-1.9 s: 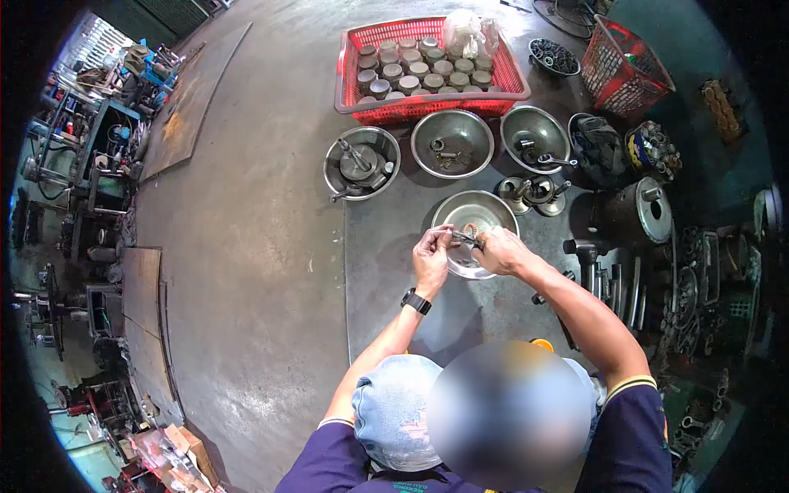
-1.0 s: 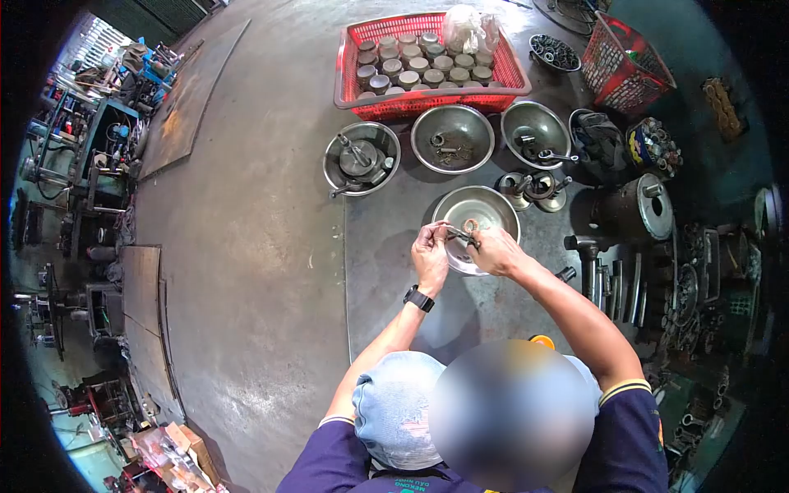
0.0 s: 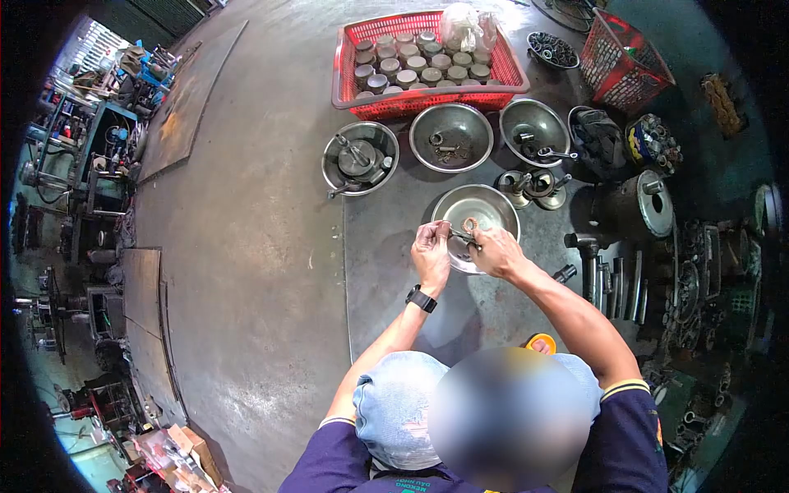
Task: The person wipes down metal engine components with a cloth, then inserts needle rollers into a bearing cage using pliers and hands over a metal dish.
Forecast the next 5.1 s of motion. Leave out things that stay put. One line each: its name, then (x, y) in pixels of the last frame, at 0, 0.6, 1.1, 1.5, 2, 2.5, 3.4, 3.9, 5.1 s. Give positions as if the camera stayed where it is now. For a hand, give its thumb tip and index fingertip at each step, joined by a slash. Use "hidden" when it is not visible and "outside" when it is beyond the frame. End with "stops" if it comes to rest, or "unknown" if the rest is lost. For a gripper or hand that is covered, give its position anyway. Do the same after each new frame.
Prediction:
black-handled metal pliers: (471, 240) (472, 241) (531, 227) (538, 242) stops
left hand: (444, 223)/(445, 223) (439, 220)/(447, 225) (449, 228)/(453, 221) (450, 233)/(453, 231) (450, 237)/(454, 229) (455, 240)/(457, 232) (452, 240)/(453, 231) (457, 242)/(459, 234) (460, 244)/(462, 239)
right hand: (472, 246)/(478, 241) (475, 249)/(480, 234) (525, 233)/(530, 231) (519, 243)/(519, 235) (492, 247)/(493, 244) (468, 233)/(467, 225) (489, 240)/(489, 233) (463, 235)/(463, 228) (465, 235)/(465, 231)

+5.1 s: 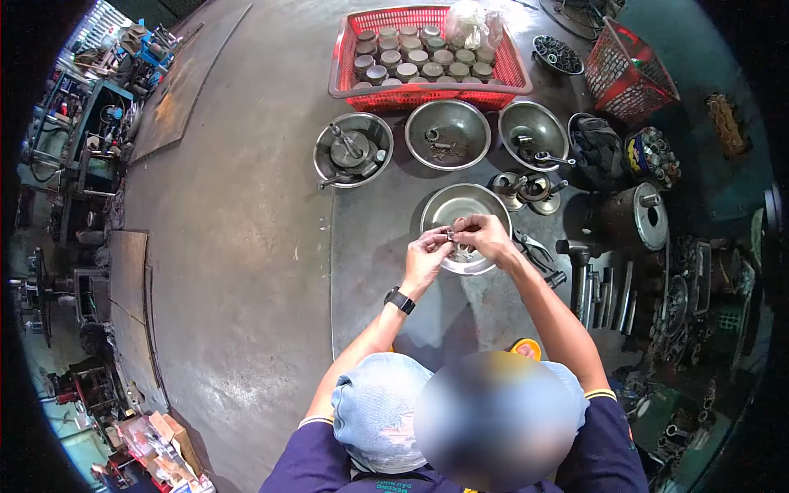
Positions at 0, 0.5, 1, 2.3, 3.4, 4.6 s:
black-handled metal pliers: (529, 248) (529, 248) (529, 248) (524, 234) (474, 235) (528, 236)
small metal bearing cage: (450, 235) (443, 231) (448, 232) (444, 225) (447, 225) (437, 220)
left hand: (450, 244)/(452, 239) (443, 239)/(445, 232) (447, 242)/(449, 236) (440, 230)/(444, 222) (442, 224)/(448, 222) (434, 222)/(438, 220)
right hand: (456, 235)/(455, 231) (480, 251)/(480, 252) (476, 239)/(477, 235) (512, 244)/(512, 252) (473, 245)/(483, 243) (528, 240)/(532, 230)

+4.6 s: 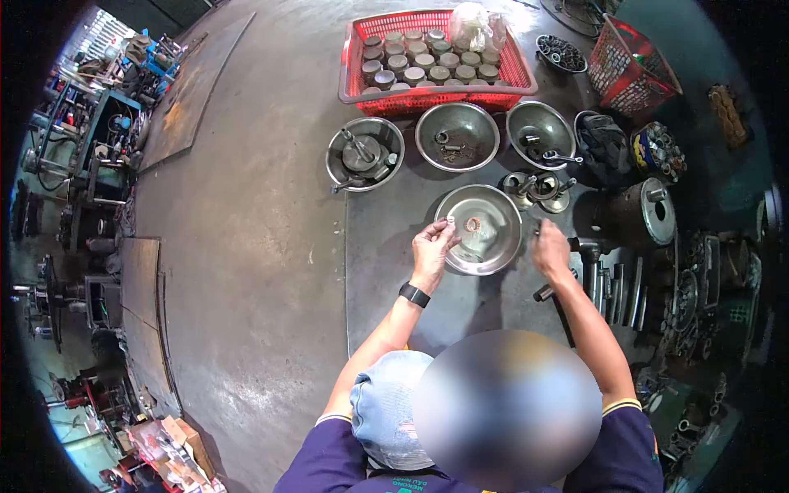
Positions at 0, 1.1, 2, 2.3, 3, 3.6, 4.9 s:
small metal bearing cage: (450, 221) (463, 232) (459, 236) (460, 237) (463, 237) (458, 233) (456, 235)
left hand: (447, 222)/(450, 221) (458, 241)/(462, 231) (459, 244)/(462, 235) (459, 243)/(460, 234) (464, 247)/(467, 238) (458, 239)/(458, 231) (455, 242)/(458, 235)
right hand: (539, 239)/(542, 229) (481, 234)/(479, 226) (486, 248)/(489, 247) (485, 253)/(484, 253) (470, 239)/(469, 234) (493, 249)/(492, 252) (481, 257)/(484, 256)

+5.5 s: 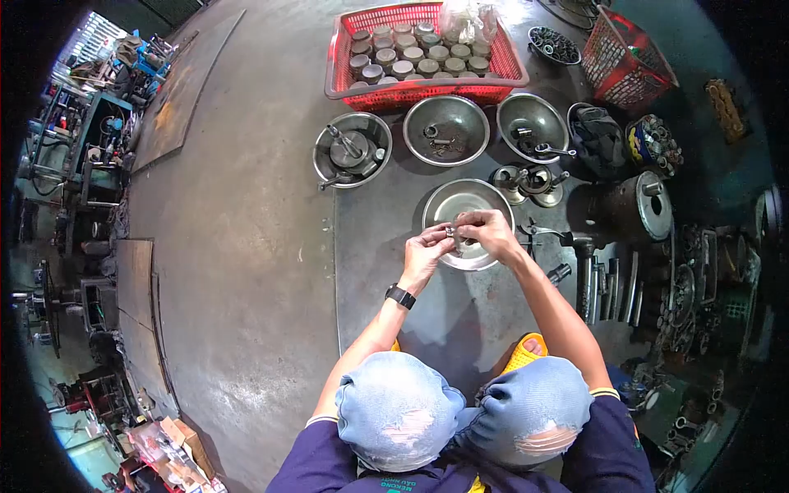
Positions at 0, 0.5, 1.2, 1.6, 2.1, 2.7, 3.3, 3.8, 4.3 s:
black-handled metal pliers: (534, 233) (534, 233) (534, 233) (534, 233) (534, 233) (535, 235) (478, 239) (470, 234) (466, 234)
left hand: (451, 240)/(452, 233) (454, 243)/(456, 235) (441, 237)/(443, 228) (450, 242)/(451, 231) (455, 236)/(458, 229) (447, 227)/(452, 221) (448, 227)/(454, 224) (442, 221)/(447, 219) (438, 218)/(440, 213)
right hand: (459, 229)/(459, 228) (460, 234)/(464, 232) (467, 247)/(470, 243) (457, 232)/(455, 228) (514, 223)/(527, 208) (514, 238)/(519, 250) (477, 248)/(488, 247) (471, 242)/(477, 237) (466, 239)/(470, 226)

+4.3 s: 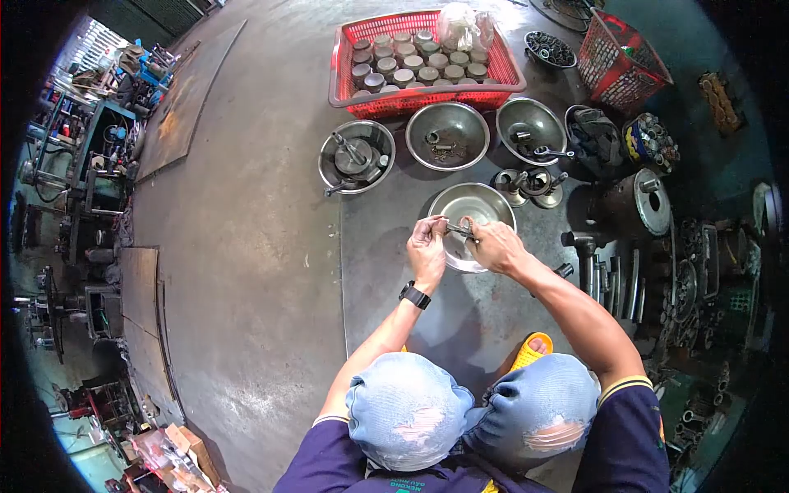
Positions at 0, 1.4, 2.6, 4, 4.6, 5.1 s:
black-handled metal pliers: (470, 234) (503, 233) (534, 237) stops
left hand: (442, 220)/(444, 216) (439, 216)/(446, 222) (451, 240)/(452, 231) (453, 243)/(456, 234) (445, 242)/(447, 232) (447, 241)/(449, 232)
right hand: (470, 240)/(473, 228) (505, 240)/(508, 229) (476, 231)/(478, 227) (462, 235)/(458, 230) (469, 249)/(468, 246) (467, 234)/(466, 227)

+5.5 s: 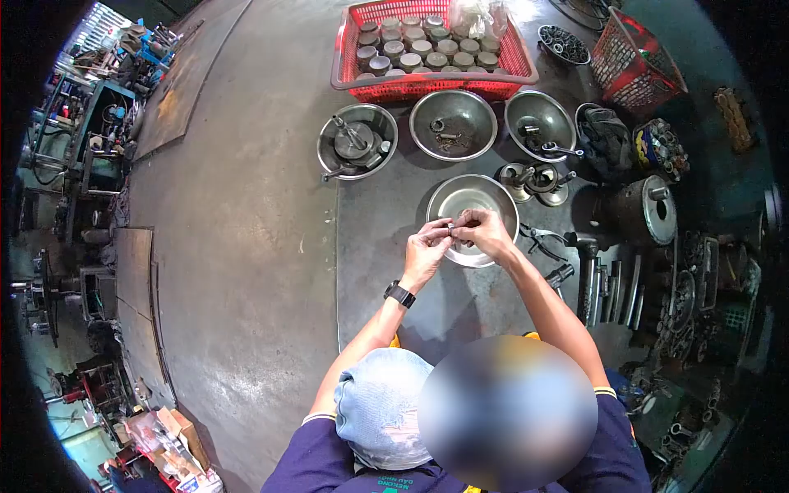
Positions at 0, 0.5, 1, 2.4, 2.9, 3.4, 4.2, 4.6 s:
black-handled metal pliers: (538, 237) (538, 237) (538, 237) (491, 231) (480, 232) (477, 232) (475, 234) (476, 238)
left hand: (454, 240)/(455, 229) (440, 233)/(442, 224) (449, 234)/(450, 224) (450, 216)/(456, 212) (452, 219)/(458, 219) (447, 217)/(451, 215) (446, 213)/(447, 217) (448, 217)/(449, 222)
right hand: (455, 231)/(456, 227) (459, 245)/(461, 243) (457, 224)/(457, 219) (492, 242)/(500, 237) (481, 241)/(489, 236) (475, 238)/(482, 234) stops

